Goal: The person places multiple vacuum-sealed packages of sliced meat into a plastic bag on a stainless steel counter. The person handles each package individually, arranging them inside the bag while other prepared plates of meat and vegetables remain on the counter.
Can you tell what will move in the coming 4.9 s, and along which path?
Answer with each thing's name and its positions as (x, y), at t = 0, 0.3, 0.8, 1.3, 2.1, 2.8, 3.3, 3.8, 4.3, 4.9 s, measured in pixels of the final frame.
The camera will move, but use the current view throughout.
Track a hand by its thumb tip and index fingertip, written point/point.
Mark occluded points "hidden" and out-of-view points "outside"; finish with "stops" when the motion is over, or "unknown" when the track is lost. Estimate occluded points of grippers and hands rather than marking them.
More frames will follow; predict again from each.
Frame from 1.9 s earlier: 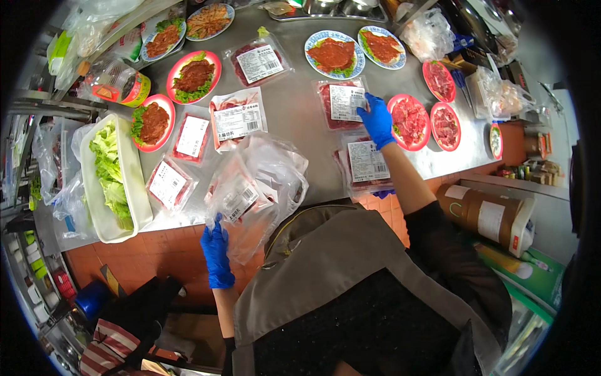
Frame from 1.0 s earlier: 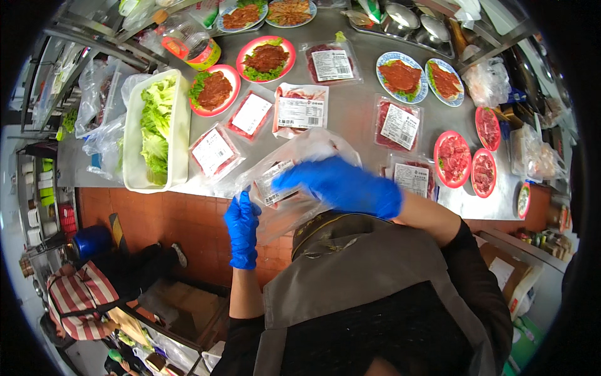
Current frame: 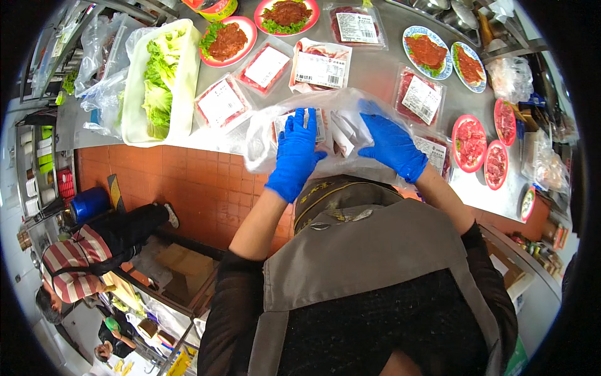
clear plastic bag: (324, 132) (330, 130) (325, 132) (325, 128) (328, 120) (328, 111) (326, 121) (333, 122) (333, 124) (330, 130)
white pack of sliced pork belly: (347, 133) (348, 135) (351, 114) (348, 89) (360, 88) stops
labelled pack of pink sliced meat: (300, 129) (304, 129) (282, 121) (297, 117) (299, 112) (298, 103) (286, 111) (297, 112) stops
left hand: (320, 145)/(314, 112) (313, 141)/(311, 117) (279, 127)/(277, 126) (319, 149)/(311, 116) (314, 137)/(308, 109) (300, 123)/(296, 99) (287, 126)/(288, 105) (304, 135)/(295, 111) (335, 147)/(326, 130) (318, 140)/(319, 130)
right hand: (360, 148)/(361, 106) (360, 143)/(355, 105) (361, 123)/(360, 104) (366, 83)/(365, 81) (378, 123)/(383, 107) (371, 165)/(363, 154) (371, 165)/(366, 153) (374, 172)/(363, 160) (372, 173)/(361, 165) (373, 132)/(369, 114)

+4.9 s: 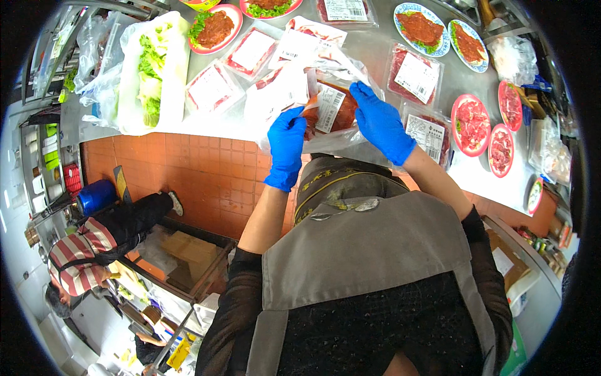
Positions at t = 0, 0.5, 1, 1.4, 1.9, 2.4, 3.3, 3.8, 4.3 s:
clear plastic bag: (310, 108) (303, 103) (308, 98) (310, 97) (310, 102) (309, 100) (296, 93) stops
pack of orange marinated meat: (308, 115) (315, 112) (301, 107) (297, 109) (296, 111) (298, 110) (354, 116) (356, 104) (348, 106)
pack of orange marinated meat: (333, 108) (332, 113) (310, 111) (305, 106) (304, 108) (304, 107) (352, 104) stops
white pack of sliced pork belly: (340, 66) (337, 57) (337, 57) (337, 57) (341, 66) (342, 64) (343, 43) stops
left hand: (303, 120)/(305, 110) (330, 143)/(326, 117) (330, 141)/(307, 113) (295, 130)/(286, 117) (294, 132)/(282, 120) (297, 135)/(286, 122) (332, 144)/(329, 121) (325, 127)/(325, 114) (332, 124)/(329, 111)
right hand: (361, 110)/(356, 92) (334, 102)/(346, 93) (315, 133)/(315, 120) (357, 118)/(359, 97) (360, 102)/(365, 95) (359, 98)/(362, 95) (370, 122)/(362, 115) (375, 114)/(366, 103) (365, 119)/(359, 109)

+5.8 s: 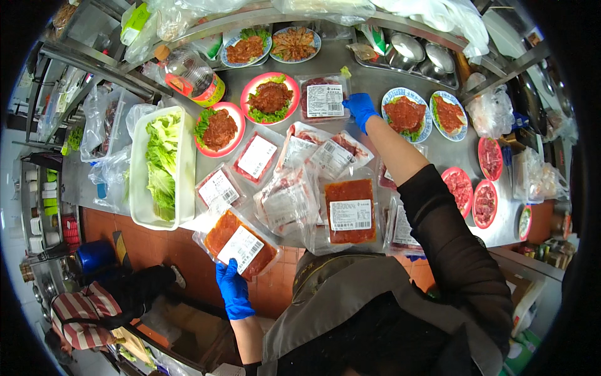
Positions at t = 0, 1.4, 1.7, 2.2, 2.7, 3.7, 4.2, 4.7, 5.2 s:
clear pack of dark red meat: (324, 100) (314, 87) stops
pack of orange marinated meat: (239, 244) (272, 212) (317, 171) (370, 110) (359, 107) stops
left hand: (233, 260)/(227, 250) (264, 227)/(261, 215) (305, 182)/(304, 171) (316, 146)/(314, 127) (324, 147)/(318, 130) (309, 152)/(313, 138) (305, 169)/(312, 154) (239, 213)/(226, 200) (236, 220)/(222, 206)
right hand: (340, 103)/(345, 107) (339, 100)/(334, 97) (337, 163)/(330, 151) (383, 111)/(382, 101) (370, 106)/(374, 97) (375, 112)/(381, 103) (364, 146)/(361, 133) (369, 150)/(366, 137) (389, 158)/(386, 149)

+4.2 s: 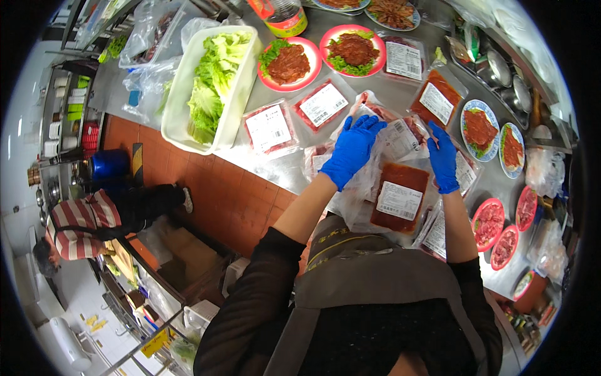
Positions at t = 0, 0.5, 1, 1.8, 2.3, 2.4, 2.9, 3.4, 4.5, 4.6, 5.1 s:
clear pack of red sliced meat: (464, 171) (464, 171) (456, 181) (456, 174) (452, 169) stops
stacked packs of dark red meat: (436, 233) (436, 233) (436, 233) (436, 233) (436, 233) (436, 233) (437, 231) (450, 243) (437, 233) stops
pink plate of raw sliced meat: (487, 224) (487, 224) (487, 224) (487, 224) (487, 224) (487, 224) (487, 224) (487, 224) (486, 223) (487, 222) (501, 206)
left hand: (370, 137)/(383, 124) (283, 157)/(275, 139) (277, 163)/(267, 143) (300, 121)/(306, 101) (377, 202)/(387, 177) (376, 201)/(386, 177) (409, 233)/(422, 222) (434, 252)/(434, 241) (419, 240)/(419, 234) (419, 240)/(419, 234) (418, 237)/(421, 229)
right hand: (431, 139)/(433, 125) (434, 144)/(435, 131) (449, 161)/(449, 151) (462, 182)/(473, 177) (468, 196)/(472, 188) (468, 224)/(478, 217) (451, 253)/(450, 251) (457, 257)/(457, 253) (473, 244)/(472, 241) (475, 243)/(474, 239) (451, 247)/(462, 236)

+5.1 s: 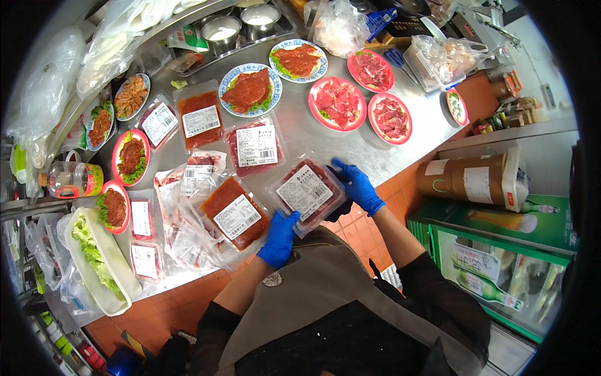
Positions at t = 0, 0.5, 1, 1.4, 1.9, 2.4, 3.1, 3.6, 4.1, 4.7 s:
clear plastic bag: (202, 230) (202, 230) (202, 230) (202, 230) (210, 232) (212, 232) (203, 241) (211, 243) (200, 246) (199, 252)
stacked packs of dark red meat: (305, 192) (316, 183) (276, 223) stops
pack of orange marinated meat: (235, 213) (235, 213) (232, 217) (237, 222) (282, 179) (291, 177) (225, 208) stops
pack of brown marinated meat: hidden hidden hidden hidden (200, 245) (200, 245) (200, 245) (206, 241) (206, 222) (214, 197)
labelled pack of pink sliced meat: (190, 243) (190, 243) (190, 243) (190, 243) (190, 243) (187, 243) (179, 246) (185, 249) (177, 248) (176, 250)
left hand: (297, 213)/(298, 203) (314, 195)/(312, 187) (238, 245)/(232, 238) (245, 238)/(239, 229) (222, 214)/(210, 202) (216, 232)/(186, 217) (189, 258)/(179, 243) (208, 261)/(198, 252) (194, 264)/(186, 255) (195, 264)/(187, 255)
right hand: (343, 180)/(341, 161) (356, 152)/(351, 144) (256, 199)/(257, 196) (254, 202)/(252, 199) (310, 170)/(304, 160) (320, 163)/(316, 157) (240, 207)/(232, 190) (230, 199)/(238, 193) (250, 186)/(248, 187) (246, 159)/(238, 161)

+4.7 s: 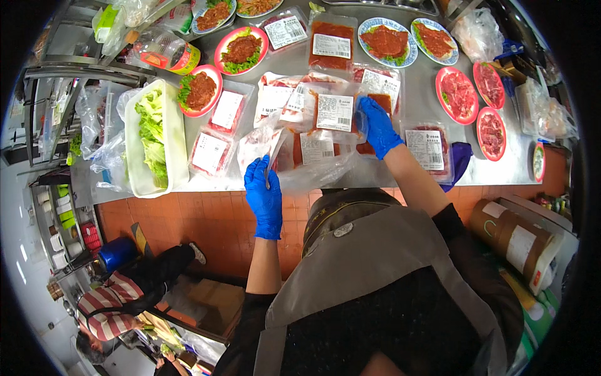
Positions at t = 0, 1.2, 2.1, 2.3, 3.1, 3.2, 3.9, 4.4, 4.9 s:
pack of brown marinated meat: (335, 112) (382, 95) (387, 95) stops
white pack of sliced pork belly: (304, 97) (313, 99) (250, 98) (298, 116) (324, 136) (320, 118) (338, 135) stops
labelled pack of pink sliced meat: (263, 149) (278, 173) stops
left hand: (270, 173)/(267, 160) (293, 130)/(280, 114) (251, 121)/(245, 111) (288, 143)/(284, 132) (293, 113)/(292, 102) (281, 108)/(280, 105) (299, 124)/(296, 116) (264, 117)/(257, 110) (284, 143)/(260, 117)
right hand: (364, 99)/(355, 98) (391, 101)/(397, 97) (340, 113)/(337, 92) (309, 128)/(307, 117) (330, 106)/(328, 103) (347, 81)/(334, 84) (383, 103)/(348, 106) (353, 126)/(347, 121) (350, 117)/(344, 114)

